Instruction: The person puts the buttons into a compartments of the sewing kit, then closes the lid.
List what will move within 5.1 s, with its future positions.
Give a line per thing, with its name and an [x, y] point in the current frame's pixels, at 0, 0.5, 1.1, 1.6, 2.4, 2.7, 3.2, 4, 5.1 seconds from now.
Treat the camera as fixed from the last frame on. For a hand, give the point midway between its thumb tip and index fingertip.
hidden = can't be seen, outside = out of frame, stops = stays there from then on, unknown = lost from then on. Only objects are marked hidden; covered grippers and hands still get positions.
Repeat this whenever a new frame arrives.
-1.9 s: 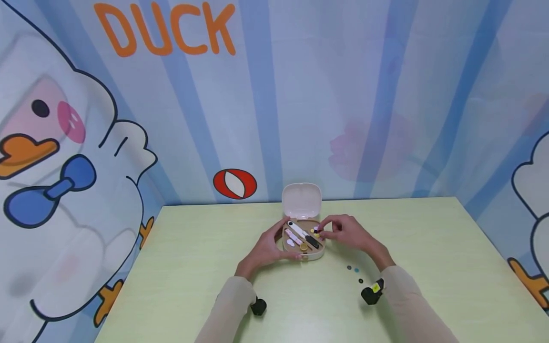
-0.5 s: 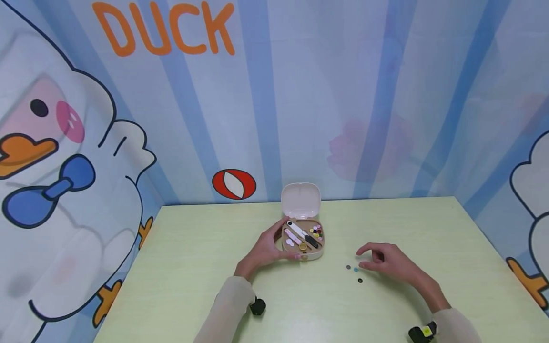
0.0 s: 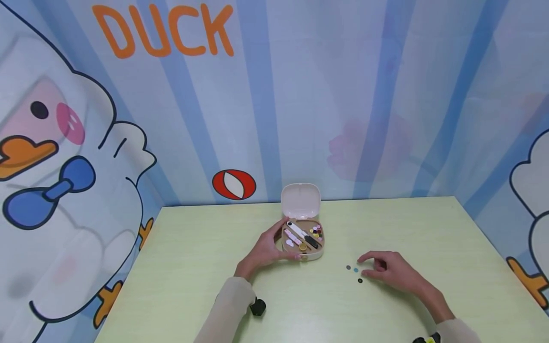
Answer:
light blue button: [356, 270] [356, 270] [356, 270] [356, 271] [356, 269] [350, 262] [335, 245] [316, 230] [312, 231]
right hand: [353, 261] [350, 262] [349, 264] [349, 266] [348, 263] [345, 256] [330, 239] [312, 227] [308, 223]

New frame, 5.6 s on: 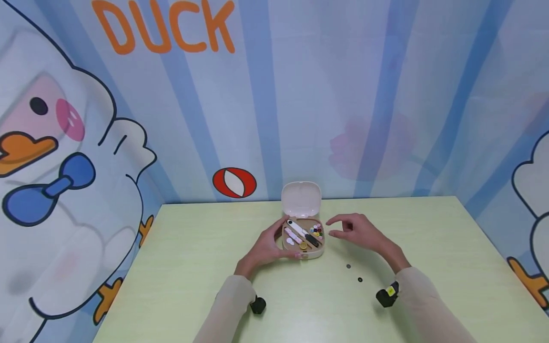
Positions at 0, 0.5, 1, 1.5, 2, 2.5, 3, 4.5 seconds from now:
gray button: [348, 266] [348, 266] [348, 266] [348, 266] [349, 267] [350, 267] [340, 253] [311, 225]
right hand: [323, 226] [336, 240] [343, 254] [342, 259] [342, 262] [343, 260] [334, 247] [307, 220]

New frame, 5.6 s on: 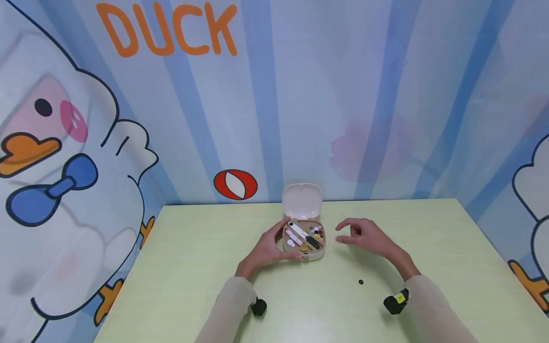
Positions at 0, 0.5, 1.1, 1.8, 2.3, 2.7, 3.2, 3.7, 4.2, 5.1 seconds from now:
black button: [361, 282] [361, 282] [361, 282] [361, 282] [362, 282] [360, 279] [347, 264] [328, 243] [320, 233] hidden
right hand: [331, 230] [343, 248] [351, 270] [354, 274] [354, 274] [352, 270] [341, 258] [324, 237] [316, 228] [317, 210]

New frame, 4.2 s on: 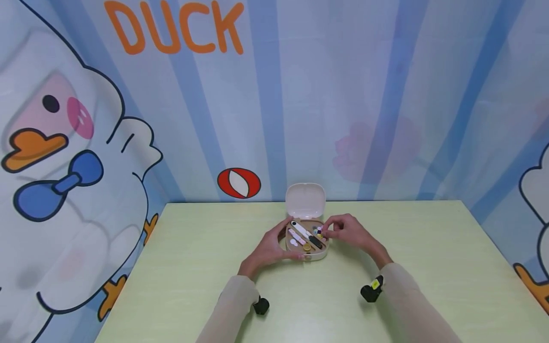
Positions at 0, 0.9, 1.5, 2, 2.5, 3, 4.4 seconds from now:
pale pink sewing kit lid: [305, 201] [305, 201] [305, 201] [306, 202] [305, 209] [306, 225] [306, 234]
right hand: [319, 228] [320, 210] [318, 187] [317, 187] [316, 204] [317, 225] [315, 236]

